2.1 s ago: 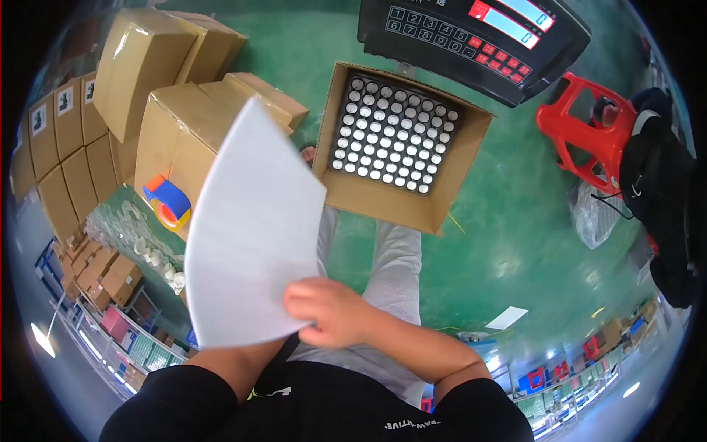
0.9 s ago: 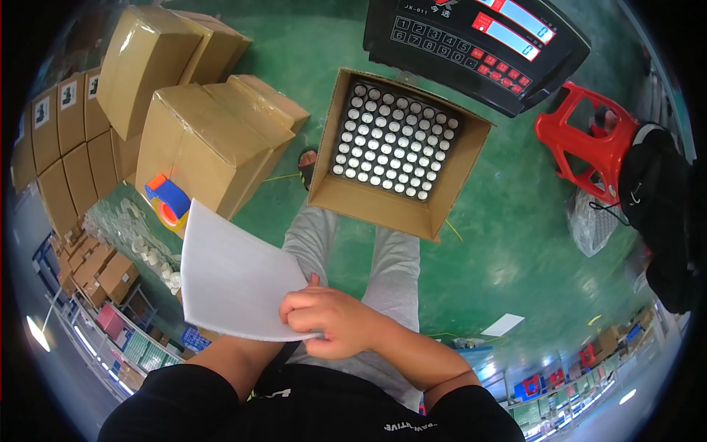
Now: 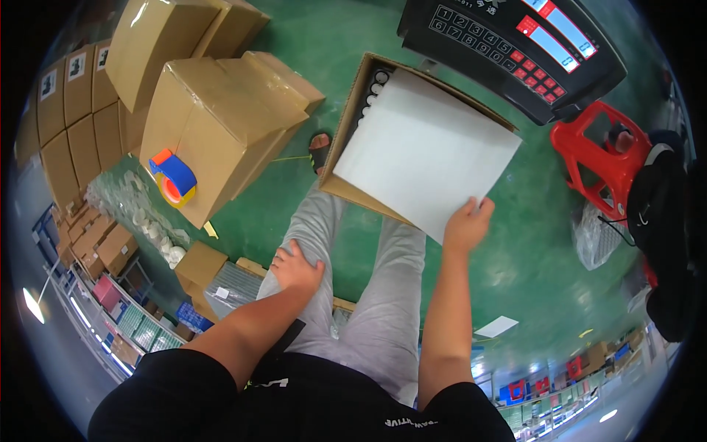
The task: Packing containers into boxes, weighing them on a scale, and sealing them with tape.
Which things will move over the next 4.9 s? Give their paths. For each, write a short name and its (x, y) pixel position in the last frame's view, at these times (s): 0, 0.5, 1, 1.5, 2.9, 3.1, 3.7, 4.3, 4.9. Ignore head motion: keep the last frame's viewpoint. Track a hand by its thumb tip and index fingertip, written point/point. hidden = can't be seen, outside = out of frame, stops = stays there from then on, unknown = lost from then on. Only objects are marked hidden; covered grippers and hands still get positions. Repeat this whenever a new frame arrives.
white foam sheet: (425, 151) (410, 135) stops
right hand: (476, 201)/(483, 201) (447, 177)/(466, 170) (441, 160)/(460, 168) (435, 167)/(457, 169) (453, 204)/(481, 204) (452, 203)/(480, 204) unknown

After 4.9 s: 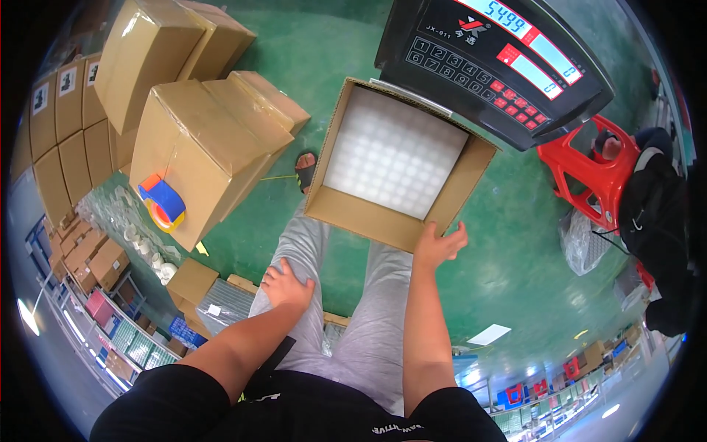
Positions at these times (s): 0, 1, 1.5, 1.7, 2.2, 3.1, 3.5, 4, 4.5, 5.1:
white foam sheet: (394, 151) (394, 151) (394, 151) (394, 151) (394, 151) (409, 165) (392, 181) (347, 257) (275, 307) (229, 324)
open cardboard box of containers: (397, 162) (397, 162) (397, 162) (397, 162) (397, 162) (413, 172) (402, 180) (347, 257) (266, 312) (221, 325)
left hand: (307, 281)/(279, 259) (306, 282)/(279, 259) (307, 281)/(279, 258) (307, 281)/(279, 258) (307, 281)/(279, 258) (321, 180)/(315, 181) (320, 231)/(323, 229) (321, 332)/(327, 326) (297, 373)/(302, 368) (255, 377)/(261, 375)

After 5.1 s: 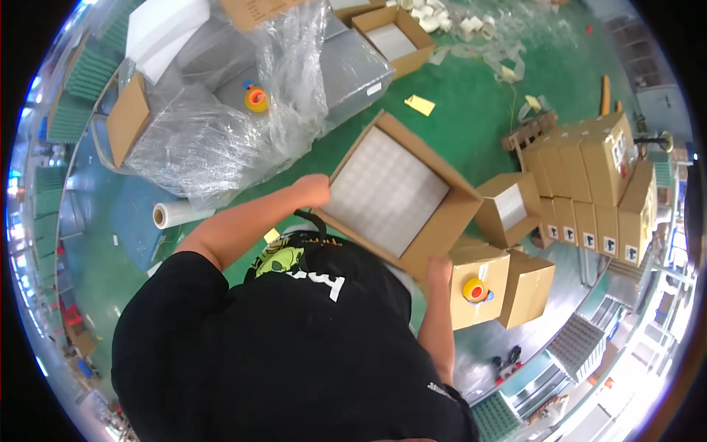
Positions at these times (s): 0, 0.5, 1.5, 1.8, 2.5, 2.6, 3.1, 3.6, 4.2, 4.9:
white foam sheet: (386, 191) (419, 145) (359, 53) (353, 48) hidden hidden hidden hidden hidden hidden
open cardboard box of containers: (397, 197) (434, 148) (350, 53) (342, 51) hidden hidden hidden hidden hidden hidden
left hand: (326, 196)/(320, 198) (362, 134)/(354, 138) (279, 73)/(276, 75) (294, 45)/(296, 30) (424, 240)/(429, 236) (421, 255)/(425, 251) (463, 254)/(462, 246) (417, 295)/(416, 287) (443, 288)/(443, 280) (438, 316)/(438, 307)
right hand: (433, 258)/(434, 259) (465, 209)/(465, 212) (394, 72)/(396, 78) (410, 105)/(411, 109) (277, 305)/(273, 303) (283, 297)/(278, 293) (342, 363)/(341, 359) (320, 358)/(318, 355) (382, 346)/(381, 342) (343, 351)/(339, 347)

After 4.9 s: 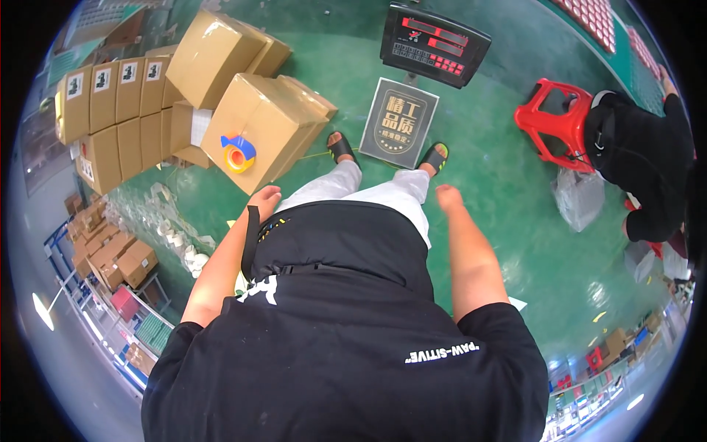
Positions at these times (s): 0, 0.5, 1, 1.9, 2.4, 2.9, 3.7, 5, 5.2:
white foam sheet: hidden hidden hidden hidden hidden (229, 336) (250, 308) (299, 257) (332, 244)
open cardboard box of containers: hidden hidden hidden hidden (214, 327) (214, 327) (240, 322) (292, 271) (326, 259)
left hand: (279, 195)/(278, 190) (261, 214)/(261, 212) (263, 221)/(265, 221) (270, 217)/(272, 216) (263, 239)/(266, 237) (298, 303)/(301, 301) (266, 332)/(271, 332) (264, 274)/(265, 272) (283, 251)/(284, 247)
right hand: (437, 187)/(439, 188) (410, 158)/(411, 159) (428, 168)/(428, 168) (429, 178)/(430, 179) (408, 191)/(412, 188) (409, 247)/(414, 243) (226, 305)/(222, 295) (359, 271)/(364, 269) (389, 268)/(395, 270)

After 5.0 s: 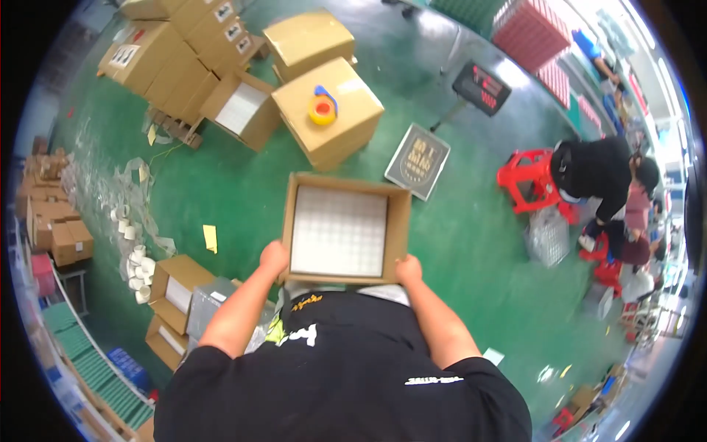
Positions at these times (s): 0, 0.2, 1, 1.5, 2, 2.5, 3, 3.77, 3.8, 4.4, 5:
white foam sheet: (339, 232) (386, 217) (434, 155) stops
open cardboard box of containers: (346, 230) (397, 212) (444, 149) stops
left hand: (283, 248)/(282, 249) (330, 214)/(327, 215) (396, 143)/(391, 142) (401, 149)/(394, 147) (314, 172)/(308, 174) (367, 147)/(363, 148) (345, 174)/(338, 174) (352, 170)/(345, 170) (351, 170)/(344, 171) (371, 158)/(365, 157) (361, 166)/(354, 167)
right hand: (399, 259)/(402, 261) (432, 254)/(435, 260) (464, 190)/(466, 193) (457, 195)/(460, 201) (461, 253)/(459, 256) (463, 191)/(461, 191) (490, 247)/(489, 251) (479, 222)/(477, 224) (479, 227)/(478, 229) (478, 217)/(475, 219) (479, 226)/(477, 228)

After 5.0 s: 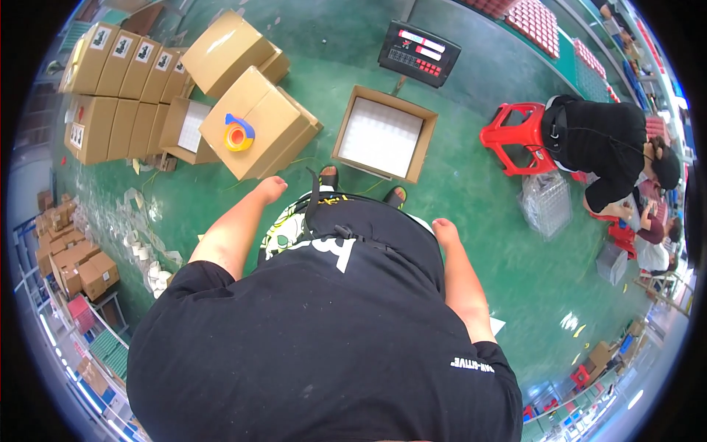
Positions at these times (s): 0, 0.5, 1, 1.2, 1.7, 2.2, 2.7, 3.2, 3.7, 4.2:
white foam sheet: (381, 137) (381, 137) (381, 137) (381, 137) (381, 137) (381, 137) (382, 135) (362, 170) (343, 284) (352, 352)
open cardboard box of containers: (384, 134) (384, 134) (384, 134) (384, 134) (384, 134) (384, 134) (388, 133) (366, 166) (340, 290) (348, 362)
left hand: (285, 186)/(283, 185) (289, 182)/(285, 180) (288, 182)/(285, 179) (289, 182)/(286, 180) (294, 188)/(292, 187) (333, 170)/(329, 168) (349, 142)/(346, 143) (327, 201)/(328, 199) (364, 330)/(364, 327) (390, 367)/(390, 365)
right hand: (433, 221)/(432, 221) (433, 220)/(433, 220) (433, 217)/(432, 218) (432, 216)/(431, 217) (432, 221)/(430, 223) (428, 191)/(432, 191) (432, 170)/(432, 170) (428, 165)/(425, 160) (358, 207)/(356, 203) (326, 308)/(324, 300)

